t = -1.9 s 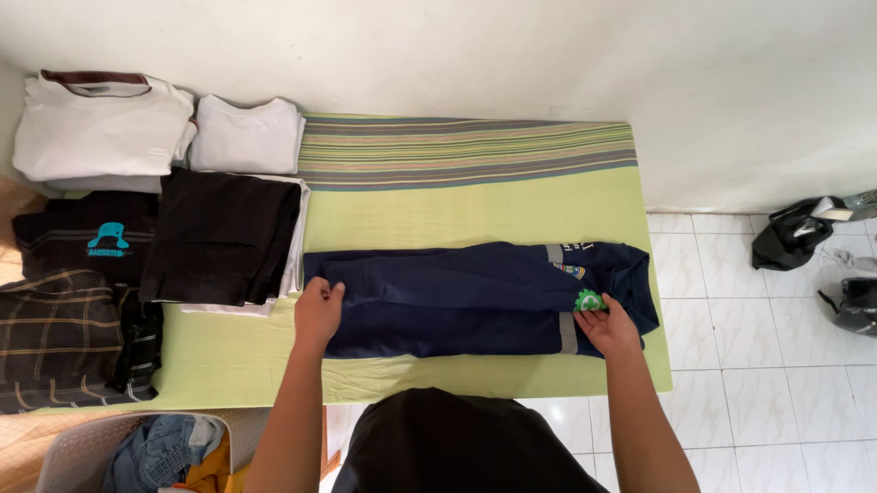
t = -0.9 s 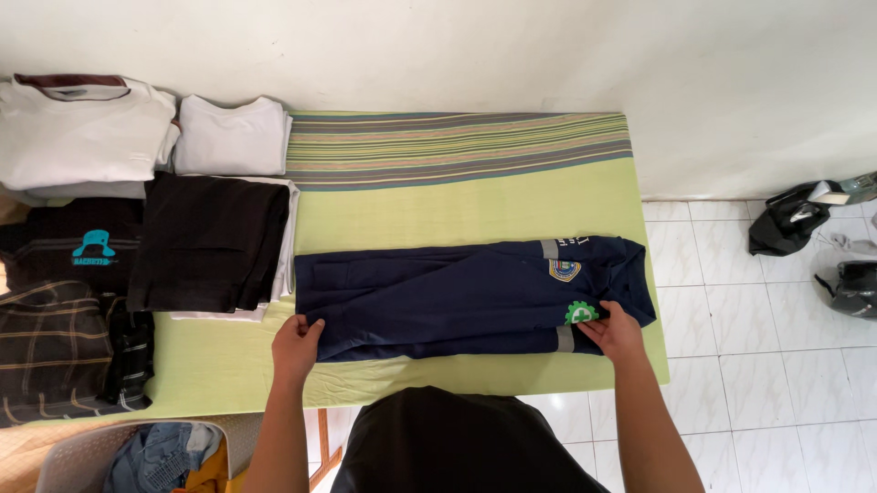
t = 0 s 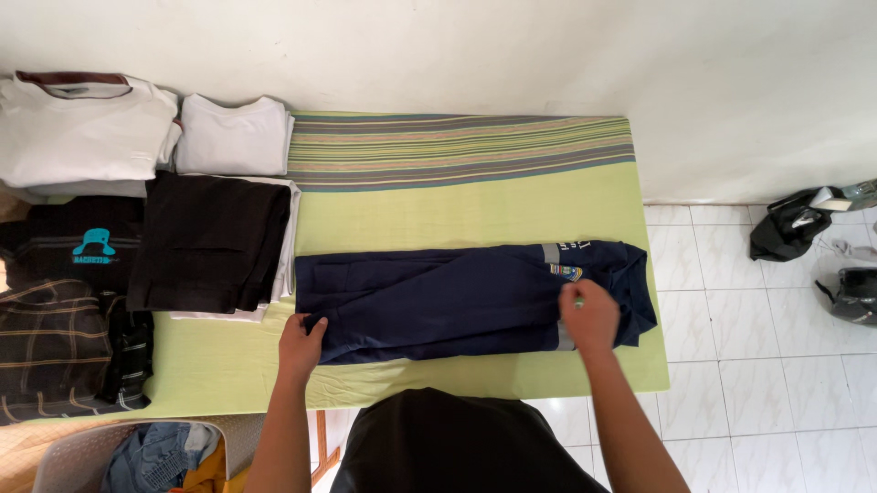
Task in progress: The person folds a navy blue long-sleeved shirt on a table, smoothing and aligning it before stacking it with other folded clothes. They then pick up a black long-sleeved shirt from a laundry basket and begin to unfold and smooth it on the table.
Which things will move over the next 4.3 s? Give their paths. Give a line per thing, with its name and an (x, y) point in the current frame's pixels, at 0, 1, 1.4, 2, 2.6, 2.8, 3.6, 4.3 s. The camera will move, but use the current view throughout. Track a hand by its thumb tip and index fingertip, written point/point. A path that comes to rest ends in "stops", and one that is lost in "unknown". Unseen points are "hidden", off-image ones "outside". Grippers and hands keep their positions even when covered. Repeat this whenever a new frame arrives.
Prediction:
left hand: (324, 319)/(311, 317) (417, 315)/(416, 290) (417, 294)/(411, 262) (397, 293)/(391, 262) (395, 294)/(388, 262) (395, 294)/(389, 262) (336, 313)/(303, 303) (368, 311)/(355, 291)
right hand: (567, 283)/(573, 286) (488, 306)/(489, 279) (463, 290)/(468, 253) (479, 289)/(484, 253) (526, 289)/(529, 255) (527, 287)/(528, 253) (368, 305)/(371, 272) (396, 297)/(392, 288)

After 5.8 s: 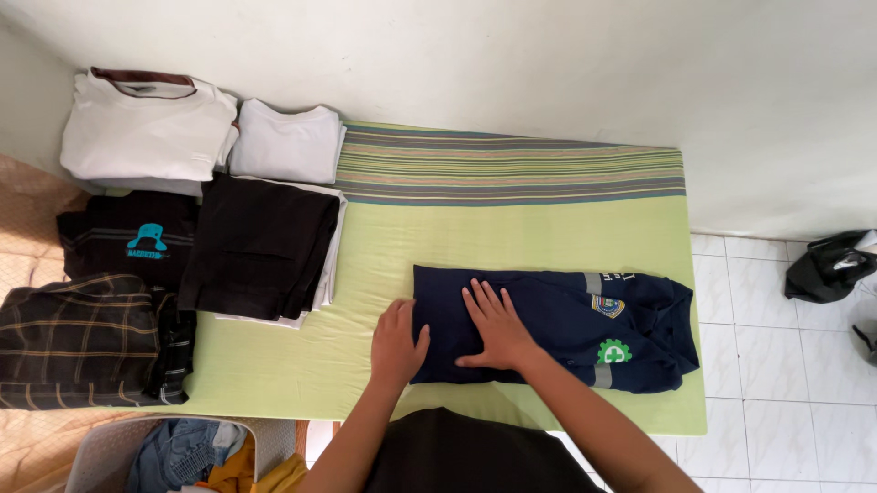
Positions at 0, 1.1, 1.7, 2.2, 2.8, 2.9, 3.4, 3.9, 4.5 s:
navy blue long-sleeved shirt: (551, 329) (597, 329) (600, 327) (601, 329) (599, 332) (598, 334) (482, 336) (503, 338) (507, 339)
left hand: (427, 326)/(411, 296) (529, 332)/(531, 306) (545, 359)/(552, 307) (545, 357)/(553, 308) (527, 326)/(494, 308) (528, 326)/(498, 307) (413, 333)/(381, 314) (480, 339)/(464, 318) (511, 354)/(516, 308)
right hand: (459, 363)/(469, 289) (535, 338)/(537, 325) (562, 341)/(576, 320) (552, 330)/(565, 294) (556, 331)/(569, 295) (554, 331)/(568, 295) (450, 349)/(453, 311) (490, 341)/(480, 331) (531, 354)/(550, 321)

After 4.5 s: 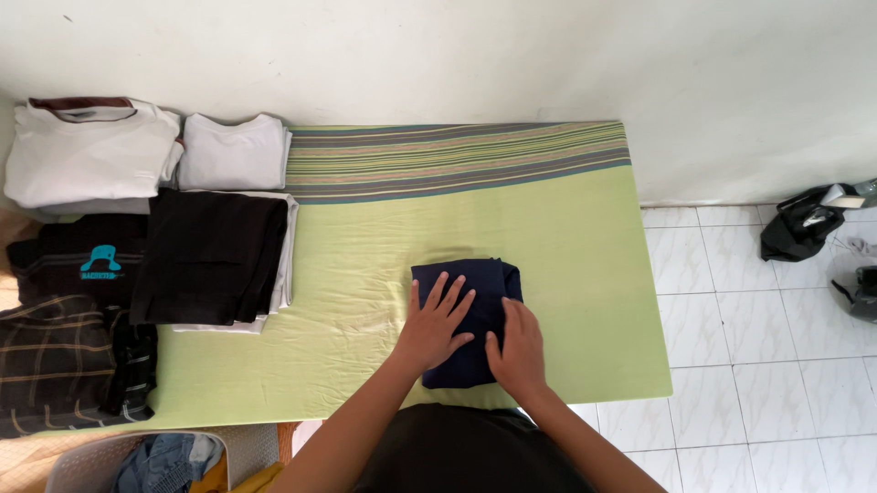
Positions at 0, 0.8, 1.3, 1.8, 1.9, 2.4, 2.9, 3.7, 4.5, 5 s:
navy blue long-sleeved shirt: (466, 322) (471, 314) (473, 321) (464, 326) (465, 322) (461, 326) (461, 329) (461, 328) (454, 355) (346, 379)
left hand: (472, 336)/(472, 291) (474, 318)/(473, 284) (469, 281)/(456, 255) (453, 280)/(420, 291) (434, 286)/(408, 305) (410, 302)/(394, 285) (418, 302)/(408, 304) (431, 330)/(417, 338) (413, 365)/(395, 341) (305, 367)/(341, 341)
right hand: (491, 334)/(506, 300) (475, 332)/(492, 295) (528, 339)/(542, 339) (510, 342)/(511, 345) (519, 318)/(523, 319) (505, 279)/(508, 274) (499, 276)/(506, 280) (498, 312)/(517, 308) (495, 334)/(477, 322) (314, 451)/(300, 393)

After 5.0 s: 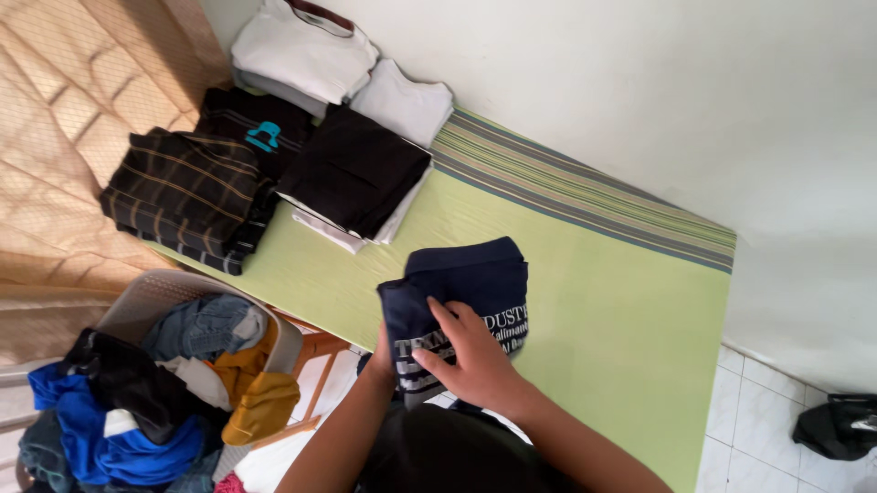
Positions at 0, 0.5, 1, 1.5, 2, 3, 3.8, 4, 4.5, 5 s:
navy blue long-sleeved shirt: (456, 315) (395, 319) (393, 270) (280, 119) (224, 83) (233, 119) (226, 140) stops
left hand: (402, 295)/(438, 291) (339, 264)/(381, 264) (299, 257)/(334, 261) (207, 110)/(211, 105) (162, 69)/(147, 54) (232, 112)/(216, 85) (234, 233)/(214, 206) (252, 271)/(233, 247) (252, 356)/(220, 337) (176, 405)/(139, 394)
right hand: (419, 352)/(432, 301) (443, 302)/(443, 300) (437, 267)/(436, 258) (325, 139)/(327, 122) (259, 111)/(261, 91) (242, 130)/(257, 103) (266, 236)/(262, 204) (277, 262)/(270, 231) (286, 316)/(274, 284) (194, 362)/(175, 334)

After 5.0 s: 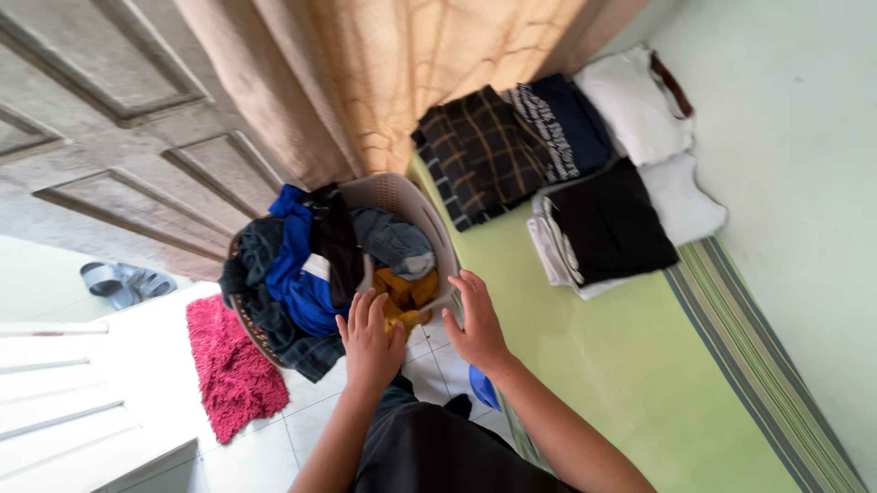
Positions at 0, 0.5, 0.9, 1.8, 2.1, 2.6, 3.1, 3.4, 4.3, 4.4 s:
black long-sleeved shirt: (337, 246) (337, 246) (352, 230) (400, 257) (467, 269) (601, 408) (675, 455) (651, 438) (661, 450) (668, 459)
left hand: (399, 327)/(381, 296) (313, 287)/(262, 254) (312, 269)/(287, 240) (294, 250)/(262, 222) (408, 298)/(393, 229) (564, 409)/(592, 388) (640, 446)/(675, 430) (601, 464)/(618, 438) (641, 344)/(630, 332) (650, 344)/(642, 321)
right hand: (446, 312)/(451, 280) (328, 289)/(334, 239) (331, 301)/(333, 254) (404, 244)/(412, 214) (507, 256)/(509, 220) (689, 489)/(666, 414) outside outside outside outside

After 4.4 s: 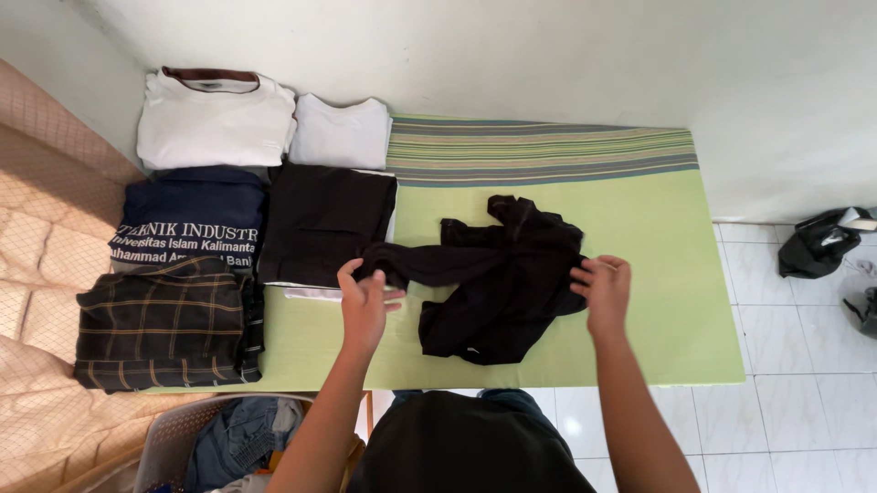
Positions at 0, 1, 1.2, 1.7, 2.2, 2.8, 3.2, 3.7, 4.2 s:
black long-sleeved shirt: (500, 283) (515, 286) (521, 284) (531, 287) (528, 293) (524, 288) (523, 290) (535, 297) (531, 298)
left hand: (379, 274)/(363, 263) (467, 290)/(463, 284) (461, 290)/(457, 289) (521, 319)/(508, 282) (482, 293)/(494, 282) (481, 291)/(497, 283) (481, 292)/(492, 286) (514, 295)/(495, 293) (498, 290)/(498, 294)
right hand: (597, 260)/(593, 263) (568, 286)/(573, 279) (538, 316)/(540, 295) (571, 310)/(566, 315) (584, 276)/(587, 272) (511, 328)/(508, 328) (524, 315)/(518, 301) (555, 271)/(532, 268) (557, 271)/(550, 259)

